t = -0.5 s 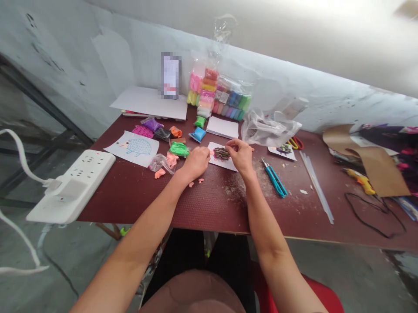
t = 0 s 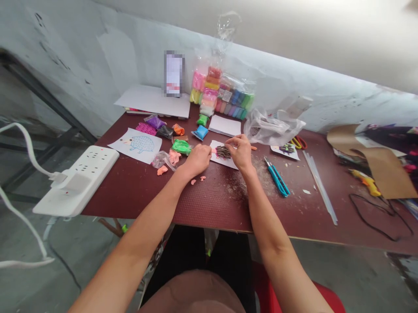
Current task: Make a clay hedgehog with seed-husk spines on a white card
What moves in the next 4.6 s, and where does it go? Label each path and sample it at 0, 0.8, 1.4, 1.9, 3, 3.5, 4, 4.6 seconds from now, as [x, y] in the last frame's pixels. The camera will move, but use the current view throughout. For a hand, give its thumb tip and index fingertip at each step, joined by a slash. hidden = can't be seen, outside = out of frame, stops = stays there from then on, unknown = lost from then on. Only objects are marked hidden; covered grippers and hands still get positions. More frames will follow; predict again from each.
dark seed husk: hidden hidden hidden hidden [217, 143] [218, 148] [230, 149] [232, 152]
left hand: [208, 153]/[209, 157] [208, 154]/[210, 156] [208, 154]/[210, 156] [208, 154]/[210, 157] [219, 142]/[212, 153] [221, 142]/[218, 155] [209, 155]/[213, 154] [208, 156]/[211, 159]
right hand: [227, 144]/[224, 144] [227, 145]/[225, 145] [227, 145]/[224, 145] [229, 146]/[226, 145] [225, 143]/[223, 143] [215, 148]/[217, 148] [231, 149]/[228, 148] [233, 153]/[231, 151]

